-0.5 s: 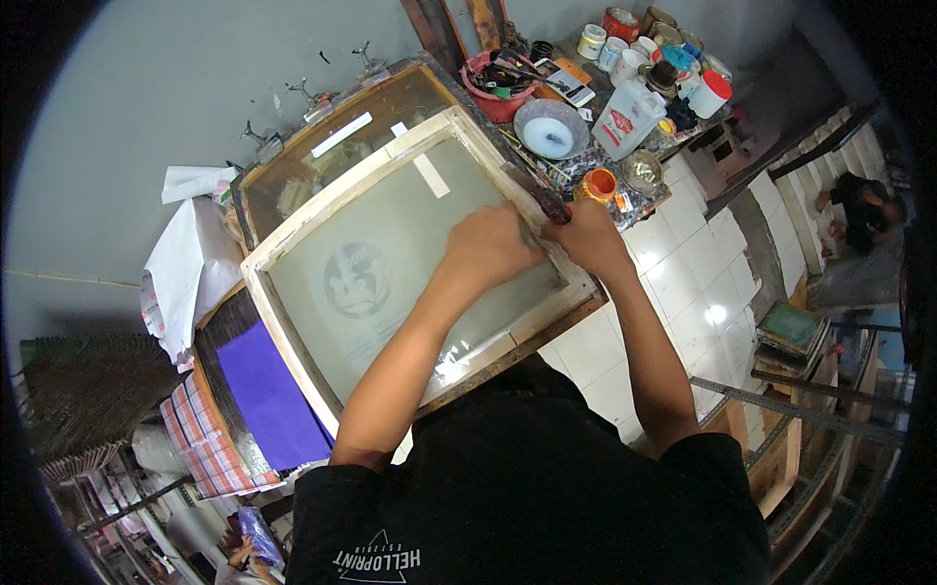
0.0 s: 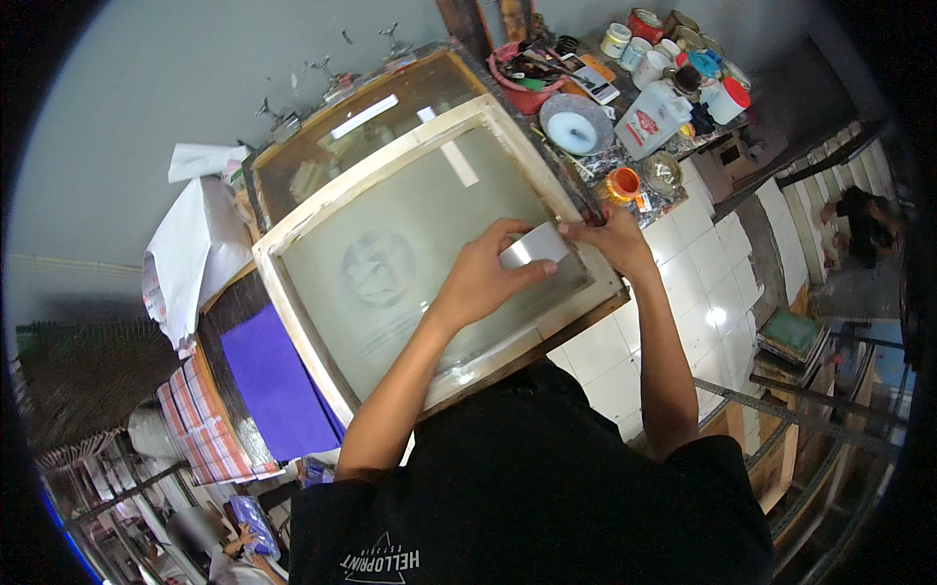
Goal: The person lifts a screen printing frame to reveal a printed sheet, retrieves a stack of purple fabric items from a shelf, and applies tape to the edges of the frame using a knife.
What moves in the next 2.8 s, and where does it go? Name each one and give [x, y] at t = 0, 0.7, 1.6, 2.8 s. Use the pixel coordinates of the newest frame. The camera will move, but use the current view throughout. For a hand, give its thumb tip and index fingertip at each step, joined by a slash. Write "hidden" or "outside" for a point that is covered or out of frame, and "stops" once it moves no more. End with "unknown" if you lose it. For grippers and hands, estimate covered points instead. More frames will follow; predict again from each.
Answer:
roll of clear tape: [534, 247] [306, 379] [332, 383] [276, 393]
left hand: [555, 264]/[529, 229] [319, 395]/[310, 362] [333, 399]/[319, 367] [332, 411]/[319, 370]
right hand: [564, 227]/[581, 216] [578, 222]/[604, 197] [389, 426]/[377, 380] [343, 319]/[349, 296]

